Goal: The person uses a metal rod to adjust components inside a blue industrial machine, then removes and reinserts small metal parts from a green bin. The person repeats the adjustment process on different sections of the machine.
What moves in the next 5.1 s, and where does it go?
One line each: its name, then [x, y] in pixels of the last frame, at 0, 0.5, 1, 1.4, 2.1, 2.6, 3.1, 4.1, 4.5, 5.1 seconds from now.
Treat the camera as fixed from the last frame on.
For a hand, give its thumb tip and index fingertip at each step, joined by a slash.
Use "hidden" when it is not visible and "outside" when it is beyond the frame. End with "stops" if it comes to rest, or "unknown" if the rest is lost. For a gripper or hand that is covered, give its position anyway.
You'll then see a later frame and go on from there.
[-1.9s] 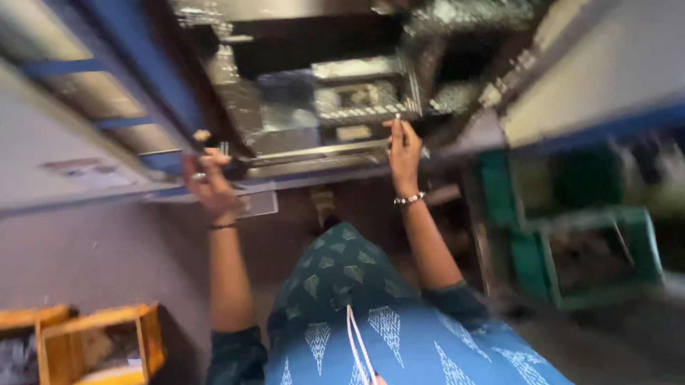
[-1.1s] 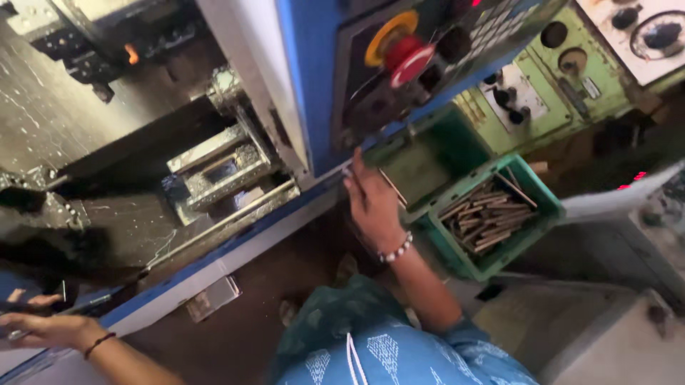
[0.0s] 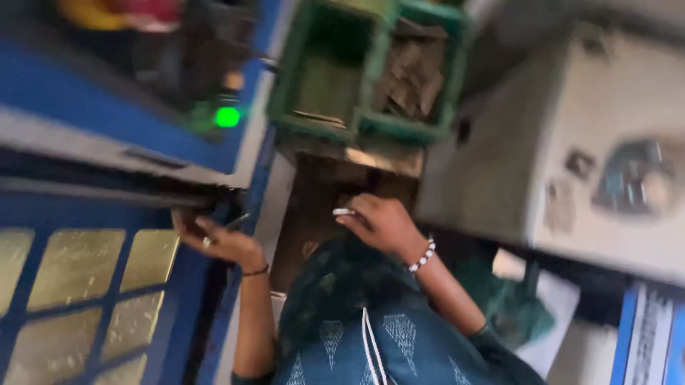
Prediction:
blue sliding machine door with yellowish windows: [96, 289] [186, 238] [186, 238] [186, 238] [186, 238] hidden hidden hidden hidden hidden
square slotted steel gauge: [560, 205] [560, 205] [548, 217] [532, 228] [572, 245] [559, 243] [571, 218] [580, 255] [580, 255] hidden
steel rod: [349, 214] [477, 268] [555, 290] [578, 266] [557, 266] [544, 263] [534, 293] outside outside outside
steel rod: [238, 221] [368, 265] [431, 256] [483, 249] [519, 255] [508, 248] hidden hidden hidden outside
left hand: [199, 222]/[183, 214] [385, 228]/[386, 220] [532, 218]/[496, 183] [511, 216]/[508, 214] [557, 233]/[559, 235] [546, 231]/[551, 229] [539, 218]/[548, 203] outside outside outside
right hand: [342, 220]/[350, 212] [477, 265]/[478, 266] [551, 285]/[551, 286] [574, 263]/[575, 258] [557, 263]/[550, 264] [538, 259]/[537, 266] [529, 289]/[536, 286] outside outside outside

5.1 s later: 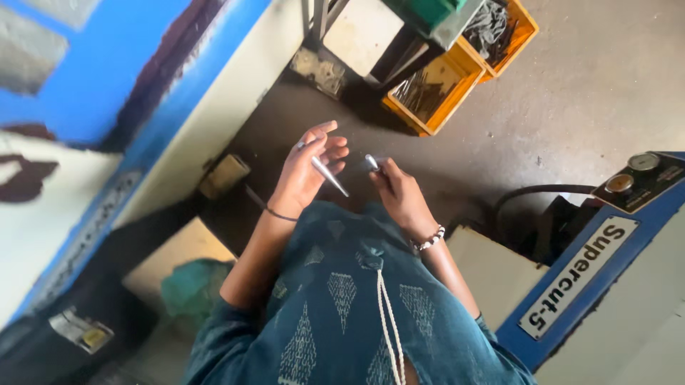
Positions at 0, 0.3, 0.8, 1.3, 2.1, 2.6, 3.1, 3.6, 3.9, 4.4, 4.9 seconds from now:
blue sliding machine door with grey windows: [70, 64] [70, 64] [70, 64] [70, 64] [70, 64] [89, 8] outside [9, 7] outside outside outside
steel rod: [376, 168] [362, 115] [399, 25] outside outside outside outside [155, 3] [166, 18] outside outside
steel rod: [330, 176] [329, 108] [376, 13] outside hidden hidden hidden hidden hidden hidden hidden
left hand: [322, 135]/[333, 124] [330, 83]/[343, 74] [374, 8]/outside outside outside outside outside outside outside outside outside
right hand: [373, 175]/[375, 166] [349, 125]/[366, 123] [385, 38]/[393, 40] outside outside outside outside [185, 9]/[185, 10] [192, 19]/[194, 21] outside outside

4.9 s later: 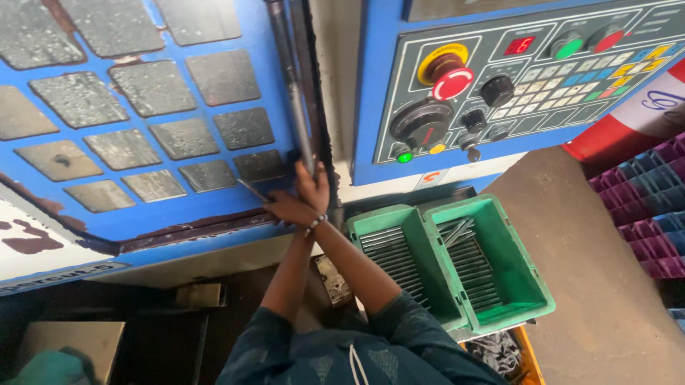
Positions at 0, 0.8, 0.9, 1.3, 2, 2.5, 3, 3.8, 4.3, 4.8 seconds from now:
blue sliding machine door with grey windows: [155, 118] [211, 135] [211, 140] [214, 146] [198, 158] [197, 157] [205, 150] [193, 152] [174, 150] [157, 153]
steel rod: [256, 192] [269, 172] [269, 173] [269, 176] [268, 177] [273, 184] [274, 183] [254, 194] [206, 213] [185, 226]
left hand: [319, 165]/[308, 159] [348, 170]/[331, 158] [349, 170]/[331, 156] [344, 167]/[329, 156] [342, 167]/[328, 157] [337, 165]/[324, 157] [335, 173]/[319, 160] [303, 173]/[286, 162] [270, 188]/[258, 173] [254, 193]/[245, 182]
right hand: [263, 206]/[266, 205] [278, 191]/[277, 183] [278, 192]/[278, 186] [275, 191]/[279, 191] [275, 189]/[276, 184] [279, 197]/[284, 188] [277, 195]/[280, 185] [252, 176]/[255, 173] [200, 202]/[200, 199] [179, 229]/[183, 220]

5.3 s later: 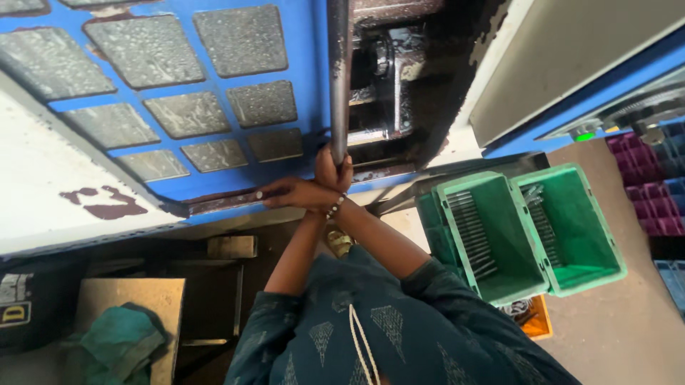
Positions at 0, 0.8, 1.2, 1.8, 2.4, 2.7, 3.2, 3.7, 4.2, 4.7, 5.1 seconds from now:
blue sliding machine door with grey windows: [187, 96] [215, 94] [212, 98] [210, 100] [211, 99] [214, 100] [218, 101] [224, 106] [224, 99] [213, 106] [219, 129]
steel rod: [272, 194] [272, 201] [276, 203] [276, 204] [277, 203] [277, 203] [278, 199] [276, 200] [276, 209] [284, 212] [295, 201]
left hand: [348, 159]/[335, 144] [350, 157]/[334, 139] [348, 158]/[336, 140] [347, 158]/[335, 142] [347, 158]/[335, 140] [349, 158]/[334, 140] [351, 157]/[337, 139] [354, 159]/[338, 142] [352, 161]/[334, 143] [346, 153]/[329, 139] [342, 146]/[328, 139]
right hand: [266, 205]/[260, 195] [272, 212]/[259, 207] [272, 213]/[266, 205] [273, 214]/[267, 206] [273, 213]/[267, 204] [272, 213]/[267, 204] [273, 209]/[269, 203] [271, 209]/[268, 201] [271, 219]/[267, 210] [279, 222]/[275, 215] [279, 204]/[278, 204]

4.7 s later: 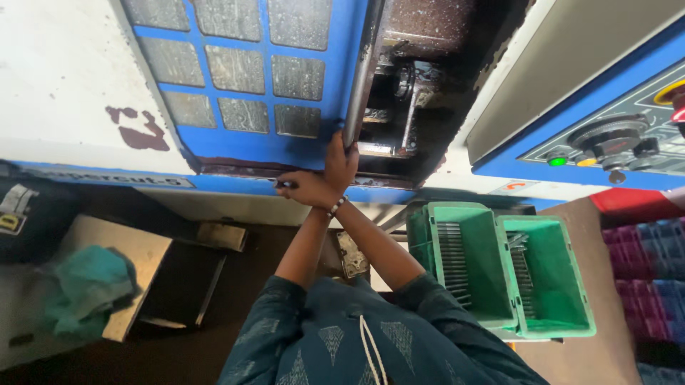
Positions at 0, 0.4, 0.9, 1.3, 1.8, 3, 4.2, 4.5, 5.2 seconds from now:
blue sliding machine door with grey windows: [255, 75] [254, 93] [270, 99] [292, 109] [292, 108] [286, 101] [294, 112] [294, 115] [297, 121]
steel rod: [287, 185] [299, 180] [304, 179] [330, 183] [340, 171] [342, 189] [332, 205] stops
left hand: [355, 147]/[343, 130] [353, 139]/[343, 130] [366, 140]/[358, 132] [390, 145]/[381, 132] [411, 150]/[397, 134] stops
right hand: [280, 192]/[278, 187] [284, 178]/[283, 179] [298, 185]/[298, 186] [325, 187]/[325, 186] [334, 178]/[331, 174] [339, 200]/[329, 194] [330, 218]/[333, 206] stops

